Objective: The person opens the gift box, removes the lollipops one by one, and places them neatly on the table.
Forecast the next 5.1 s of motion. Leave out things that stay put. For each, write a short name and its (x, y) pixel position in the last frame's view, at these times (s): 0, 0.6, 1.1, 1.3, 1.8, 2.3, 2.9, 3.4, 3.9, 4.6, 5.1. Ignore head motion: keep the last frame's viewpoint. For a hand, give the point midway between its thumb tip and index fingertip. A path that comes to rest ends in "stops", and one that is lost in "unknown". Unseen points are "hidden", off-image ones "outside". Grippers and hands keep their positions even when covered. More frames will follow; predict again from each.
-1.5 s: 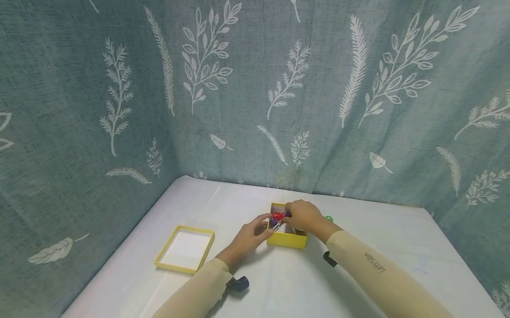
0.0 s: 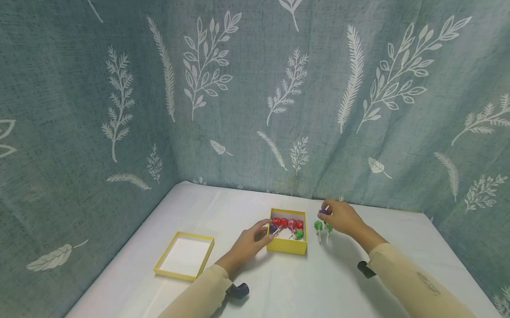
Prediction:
purple lollipop: (324, 213) (337, 220) (342, 223) (341, 224) (342, 224) (341, 225) stops
right hand: (312, 213) (326, 220) (332, 223) (332, 224) (332, 225) (331, 225) (333, 222) (326, 222) (305, 219) (282, 217) (279, 221)

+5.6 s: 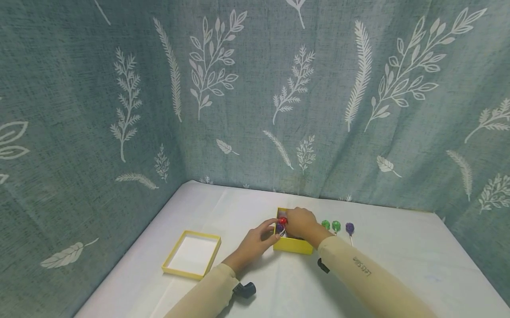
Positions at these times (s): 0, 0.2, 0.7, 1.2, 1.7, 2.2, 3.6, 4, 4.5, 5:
red lollipop: hidden hidden hidden (291, 217) (302, 213) (320, 212) (361, 223) (363, 226) stops
right hand: (281, 224) (280, 226) (282, 229) (284, 219) (292, 214) (310, 212) (351, 223) (354, 224) stops

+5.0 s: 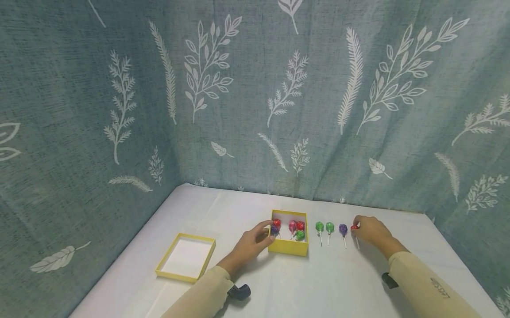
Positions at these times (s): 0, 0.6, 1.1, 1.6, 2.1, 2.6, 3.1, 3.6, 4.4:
right hand: (347, 229) (349, 228) (344, 225) (321, 221) (297, 219) (278, 223) (272, 228) stops

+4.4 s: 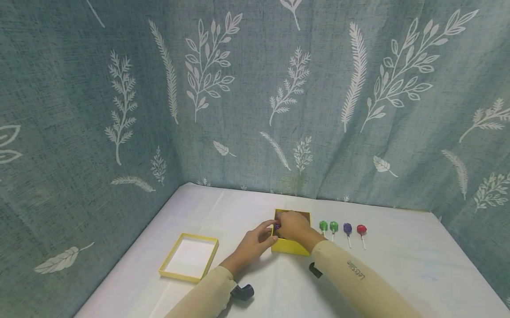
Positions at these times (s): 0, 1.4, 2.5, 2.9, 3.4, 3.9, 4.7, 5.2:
purple lollipop: (277, 228) hidden (295, 213) (310, 210) (330, 212) (347, 216) (369, 223) (377, 227)
right hand: (272, 230) (273, 230) (285, 213) (299, 210) (319, 212) (336, 216) (358, 223) (366, 226)

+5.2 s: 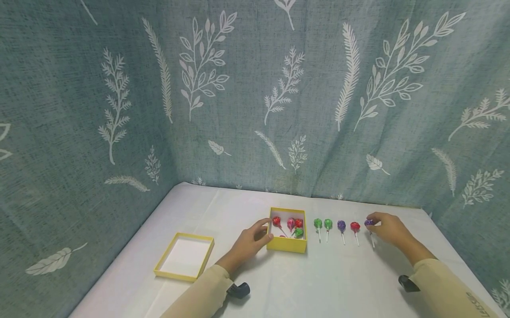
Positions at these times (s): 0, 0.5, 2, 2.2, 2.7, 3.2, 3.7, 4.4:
right hand: (359, 223) (361, 225) (361, 227) (361, 226) (357, 222) (339, 216) (320, 214) (296, 213)

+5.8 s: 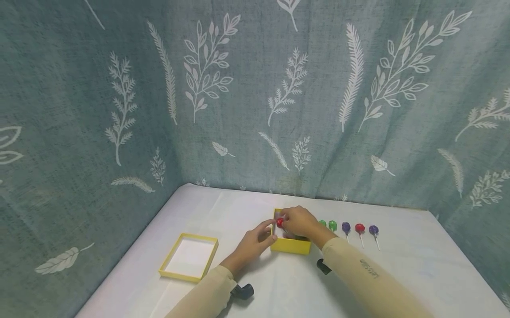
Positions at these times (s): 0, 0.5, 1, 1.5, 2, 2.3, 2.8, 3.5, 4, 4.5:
red lollipop: (280, 222) (280, 223) (279, 223) (282, 220) (290, 213) (298, 213) (311, 220) (324, 233) (326, 244) (327, 250)
right hand: (274, 220) (274, 222) (274, 226) (274, 221) (280, 214) (288, 213) (302, 220) (316, 234) (319, 245) (320, 250)

